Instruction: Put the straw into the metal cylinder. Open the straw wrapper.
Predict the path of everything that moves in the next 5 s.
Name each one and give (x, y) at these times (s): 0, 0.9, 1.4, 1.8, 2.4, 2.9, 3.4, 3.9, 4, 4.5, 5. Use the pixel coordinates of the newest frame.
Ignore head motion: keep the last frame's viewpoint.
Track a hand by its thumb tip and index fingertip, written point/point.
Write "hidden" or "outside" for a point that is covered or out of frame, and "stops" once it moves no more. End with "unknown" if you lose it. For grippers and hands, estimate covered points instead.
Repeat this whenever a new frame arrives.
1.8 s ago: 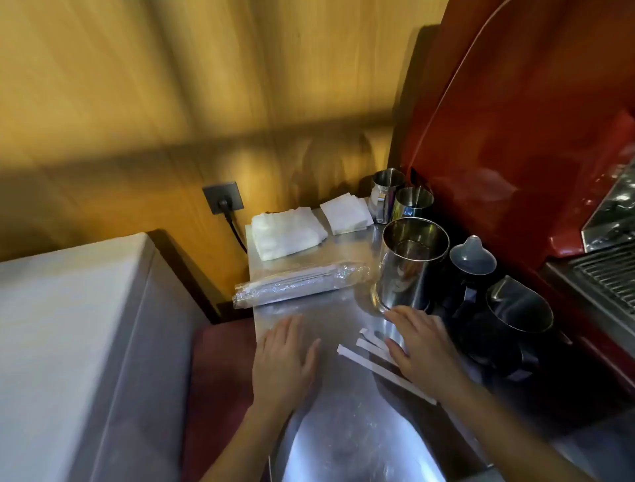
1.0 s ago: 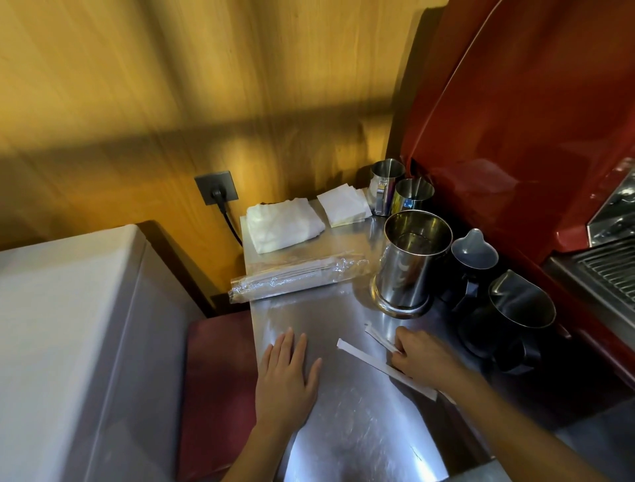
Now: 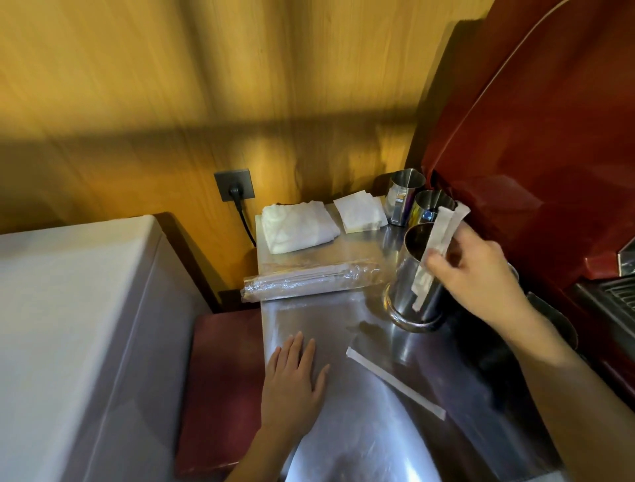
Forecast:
pair of paper-wrapped straws: (435, 254) (409, 246) (410, 247) (410, 247) (410, 247) (410, 247) (410, 247) hidden hidden hidden hidden
single paper-wrapped straw: (396, 383) (396, 383) (372, 361) (373, 331) (440, 216) hidden hidden hidden hidden hidden hidden
bundle of paper-wrapped straws: (308, 281) (308, 281) (308, 281) (308, 281) (308, 281) (308, 281) (308, 281) (306, 280) (306, 286) (308, 301) (312, 308)
clear plastic bag: (313, 280) (313, 280) (313, 280) (313, 280) (313, 280) (313, 280) (313, 280) (309, 277) (309, 282) (311, 296) (315, 298)
left hand: (324, 371)/(312, 348) (323, 366)/(311, 345) (324, 366)/(311, 344) (324, 367)/(312, 344) (324, 368)/(312, 346) (325, 372)/(313, 346) (312, 323)/(311, 321) (301, 282)/(299, 262) (302, 285)/(298, 279) (303, 302)/(300, 292) (312, 295)/(305, 288)
right hand: (427, 250)/(424, 231) (404, 264)/(403, 265) (374, 361)/(377, 354) (371, 339)/(366, 324) (443, 202)/(450, 210) (421, 233)/(424, 236) (340, 265)/(340, 266) (307, 279)/(311, 275) (309, 272)/(315, 276) (308, 283)/(312, 276) (307, 268)/(312, 269)

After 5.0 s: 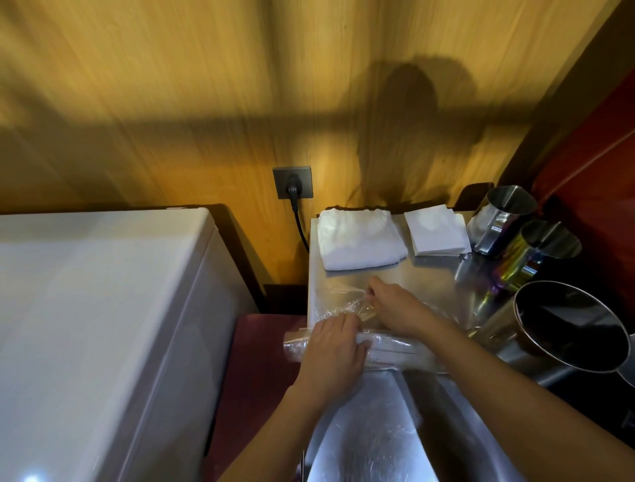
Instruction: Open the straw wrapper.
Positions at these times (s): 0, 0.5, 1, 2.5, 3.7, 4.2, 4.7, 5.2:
bundle of paper-wrapped straws: (365, 349) (370, 352) (367, 377) (373, 404) (371, 398) (371, 398) (423, 391) (423, 344)
clear plastic bag: (370, 338) (377, 337) (373, 341) (389, 340) (394, 284) (376, 299) (401, 284) (386, 244)
left hand: (369, 339)/(360, 326) (368, 365)/(361, 361) (360, 350)/(349, 356) (359, 364)/(354, 346) (389, 245)/(370, 152) (522, 242)/(520, 236) (482, 119)/(491, 149) (449, 44)/(464, 69)
right hand: (364, 298)/(371, 300) (375, 300)/(379, 304) (375, 288)/(374, 285) (375, 248)/(382, 260) (447, 270)/(450, 271) (441, 273)/(442, 271) (457, 322)/(459, 317) (479, 335)/(488, 331)

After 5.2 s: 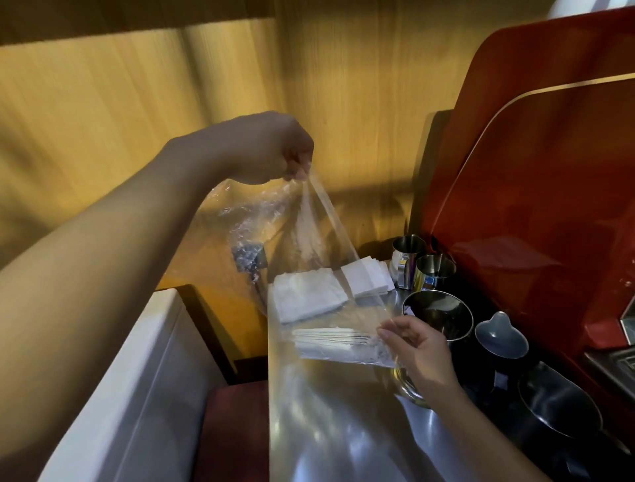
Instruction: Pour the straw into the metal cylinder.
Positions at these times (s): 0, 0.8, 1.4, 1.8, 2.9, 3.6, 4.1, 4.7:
bundle of paper-wrapped straws: (339, 345) (378, 342) (389, 371) (391, 370) (340, 373) (348, 379) (351, 383) (369, 333)
clear plastic bag: (293, 273) (292, 277) (299, 336) (305, 335) (305, 330) (317, 339) (316, 338) (353, 267)
left hand: (296, 168)/(304, 178) (273, 176)/(274, 181) (238, 268)/(241, 260) (317, 282)/(312, 282) (288, 278)/(286, 286) (295, 283)/(300, 289) (357, 295)/(349, 301) (362, 203)/(350, 214)
right hand: (378, 333)/(379, 326) (428, 321)/(430, 324) (414, 305)/(417, 312) (419, 317)/(421, 315) (401, 282)/(400, 289) (411, 295)/(412, 302) (413, 309)/(413, 318) (433, 326)/(430, 324)

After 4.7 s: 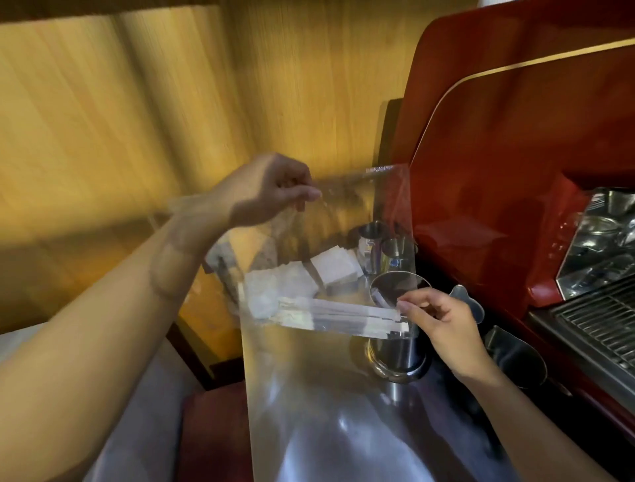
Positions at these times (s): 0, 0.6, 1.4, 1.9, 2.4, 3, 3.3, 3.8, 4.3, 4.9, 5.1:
bundle of paper-wrapped straws: (339, 317) (418, 270) (590, 280) (559, 277) (508, 259) (441, 273) (431, 284) (427, 286) (433, 284) (430, 281) (427, 281)
clear plastic bag: (317, 253) (397, 183) (556, 162) (512, 172) (459, 179) (426, 187) (418, 205) (426, 210) (420, 220) (413, 193) (406, 194)
left hand: (321, 190)/(310, 201) (387, 81)/(378, 95) (585, 32)/(572, 58) (489, 77)/(486, 94) (404, 110)/(405, 128) (371, 140)/(365, 145) (362, 164)/(359, 171) (356, 172)/(356, 178) (348, 214)/(348, 211) (331, 192)/(334, 196) (324, 193)/(329, 197)
right hand: (398, 303)/(395, 301) (519, 233)/(516, 231) outside outside (618, 180)/(613, 177) (561, 146)/(554, 141) (535, 175)/(528, 174) (495, 255)/(523, 227) (493, 250)/(486, 252) (500, 199)/(499, 198) (497, 191)/(497, 190)

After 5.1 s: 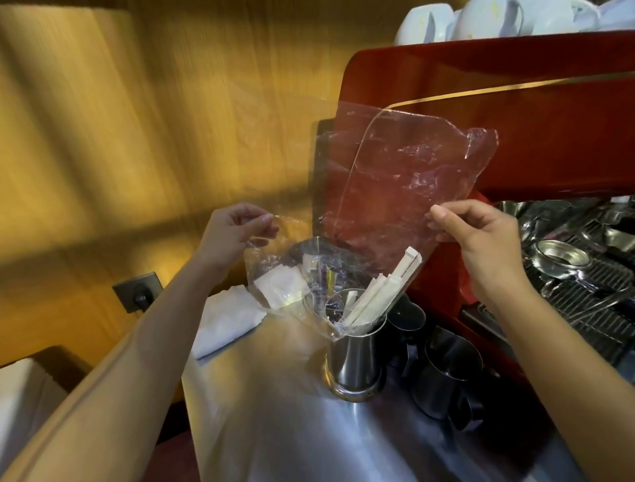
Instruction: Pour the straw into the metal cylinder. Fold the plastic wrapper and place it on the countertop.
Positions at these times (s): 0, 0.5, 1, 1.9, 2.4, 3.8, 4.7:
bundle of paper-wrapped straws: (379, 295) (365, 295) (352, 308) (356, 327) stops
clear plastic bag: (352, 214) (314, 220) (293, 239) (311, 204) (313, 193) (229, 294) (245, 300)
left hand: (270, 216)/(275, 219) (248, 232)/(253, 235) (227, 257)/(232, 259) (226, 207)/(233, 210) (226, 192)/(232, 194) (128, 310)/(127, 316) (120, 332)/(131, 322)
right hand: (432, 208)/(432, 207) (396, 248)/(390, 248) (378, 243)/(372, 250) (403, 222)/(398, 229) (398, 217)/(398, 218) (310, 247)/(311, 250) (323, 280)/(314, 276)

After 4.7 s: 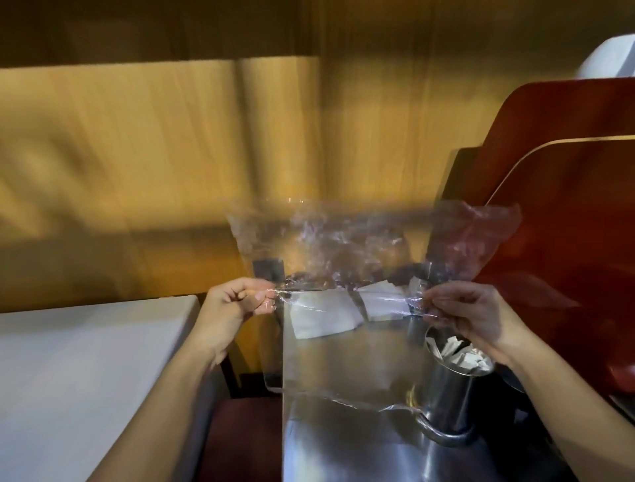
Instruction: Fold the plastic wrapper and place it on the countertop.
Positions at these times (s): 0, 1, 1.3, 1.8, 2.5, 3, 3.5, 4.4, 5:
clear plastic bag: (357, 298) (351, 364) (337, 352) (317, 367) (332, 324) (333, 332) (330, 342) (339, 385) (365, 416)
left hand: (263, 293)/(274, 288) (277, 332)/(277, 293) (275, 315)/(273, 277) (295, 316)/(310, 282) (294, 334)/(298, 313) (303, 338)/(303, 325) (290, 329)/(286, 342) (273, 354)/(295, 355) (366, 400)/(359, 354)
right hand: (433, 303)/(425, 296) (427, 317)/(428, 306) (422, 307)/(420, 299) (349, 333)/(344, 321) (376, 294)/(376, 286) (377, 309)/(377, 299) (379, 329)/(376, 323) (398, 335)/(393, 335) (376, 359)/(361, 331)

